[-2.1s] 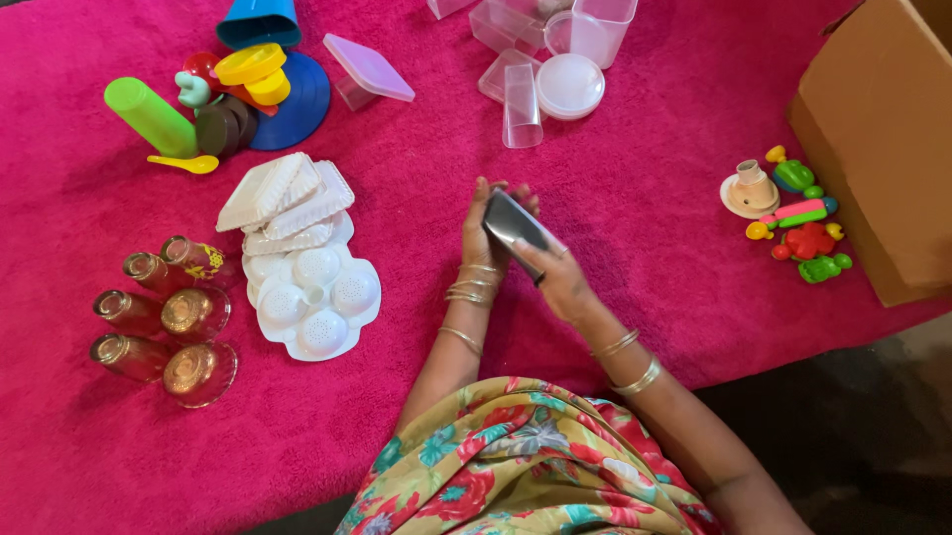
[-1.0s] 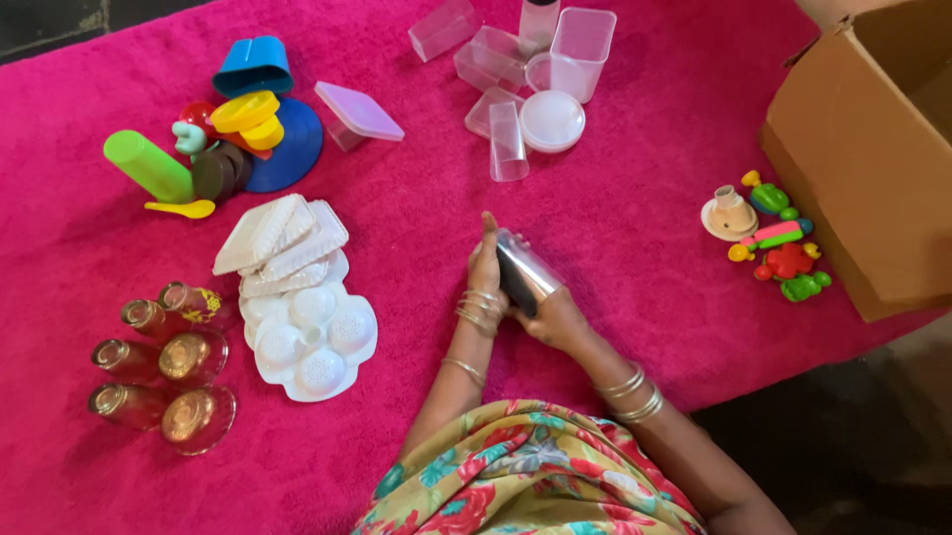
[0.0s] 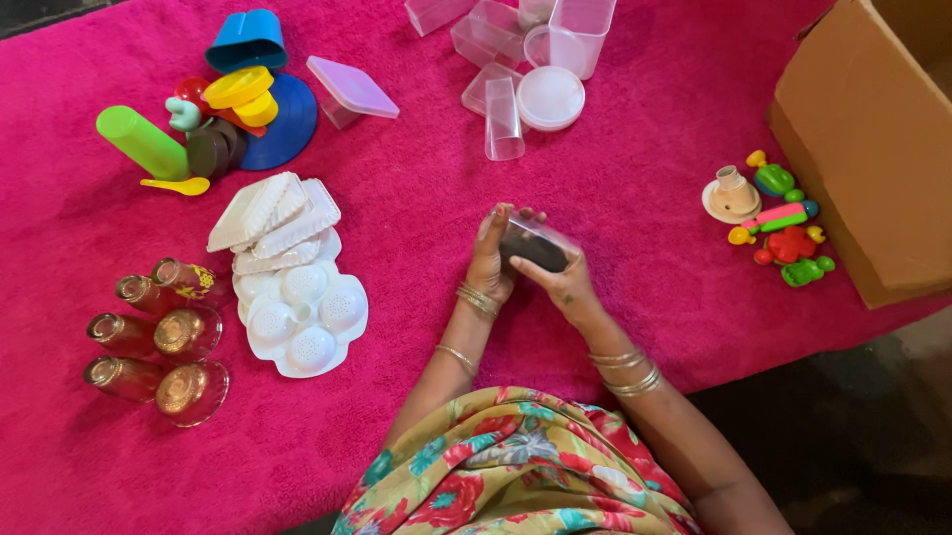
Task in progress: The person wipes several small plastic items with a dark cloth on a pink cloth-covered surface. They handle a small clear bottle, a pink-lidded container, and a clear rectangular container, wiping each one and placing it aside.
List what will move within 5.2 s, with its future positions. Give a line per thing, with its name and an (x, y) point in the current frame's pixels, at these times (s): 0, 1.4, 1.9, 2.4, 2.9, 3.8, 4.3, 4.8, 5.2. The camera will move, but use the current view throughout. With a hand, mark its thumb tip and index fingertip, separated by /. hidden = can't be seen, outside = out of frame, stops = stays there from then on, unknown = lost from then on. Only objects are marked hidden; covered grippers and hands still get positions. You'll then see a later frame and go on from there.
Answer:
dark cloth: (533, 250) (552, 201) (549, 252) (520, 243) (527, 241) (515, 228) (515, 227) (507, 283) (512, 274)
tall clear plastic container: (537, 244) (535, 226) (533, 232) (486, 230) (491, 223) (499, 252) (493, 248) (477, 254) (425, 234)
left hand: (503, 206)/(513, 208) (554, 239)/(531, 201) (511, 218)/(517, 195) (440, 210)/(456, 200) (467, 201)/(478, 188) (481, 207)/(495, 207) (511, 220)/(502, 202) (440, 209)/(457, 198) (365, 218)/(394, 207)
right hand: (515, 263)/(520, 240) (559, 229)/(561, 194) (543, 199)/(531, 215) (492, 254)/(515, 220) (500, 260)/(530, 214) (510, 239)/(515, 209) (518, 244)/(519, 214) (510, 245)/(505, 236) (505, 253)/(512, 239)

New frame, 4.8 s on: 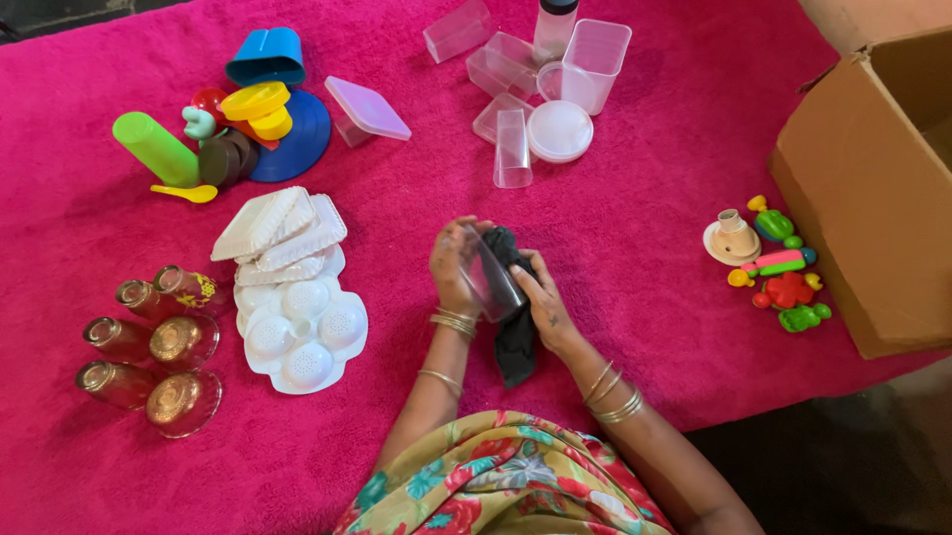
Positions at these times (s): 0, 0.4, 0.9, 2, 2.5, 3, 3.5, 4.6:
dark cloth: (513, 305) (520, 296) (508, 304) (545, 324) (527, 315) (529, 301) (537, 310) (499, 293)
tall clear plastic container: (486, 275) (436, 252) (506, 267) (525, 271) (512, 268) (516, 263) (510, 275) (500, 274)
left hand: (454, 229)/(470, 219) (379, 233)/(406, 224) (464, 225)/(491, 228) (491, 227)/(506, 233) (475, 224)/(481, 230) (459, 224)/(443, 185) (487, 223)/(498, 240) (470, 234)/(483, 250)
right hand: (518, 268)/(514, 259) (514, 276)/(522, 262) (477, 330)/(498, 262) (543, 310)/(522, 268) (518, 305)/(517, 273) (531, 264)/(530, 266) (528, 284)/(512, 267) (491, 303)/(502, 284)

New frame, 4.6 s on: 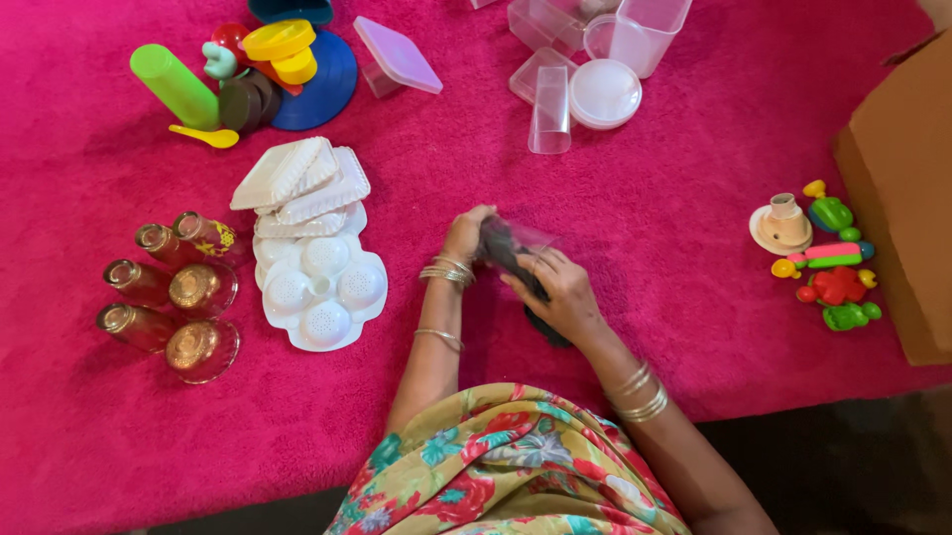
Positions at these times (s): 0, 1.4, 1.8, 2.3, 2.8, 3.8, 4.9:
dark cloth: (518, 270) (557, 263) (555, 265) (589, 255) (535, 241) (580, 264) (568, 246)
tall clear plastic container: (519, 250) (385, 77) (380, 90) stops
tall clear plastic container: (550, 110) (550, 110) (534, 115) (536, 174) (569, 225) (569, 233) (569, 217)
pink square plastic lid: (397, 53) (411, 40) (396, 49) stops
left hand: (489, 204)/(501, 222) (409, 74)/(350, 62) (526, 135)/(530, 158) (505, 172)/(515, 182) (552, 250)/(561, 237) (556, 265)/(566, 251) (550, 249)/(564, 227)
right hand: (509, 281)/(522, 262) (551, 234)/(559, 237) (568, 233)/(576, 245) (622, 224)/(631, 223) (544, 254)/(544, 227) (598, 221)/(604, 198) (571, 235)/(577, 212)

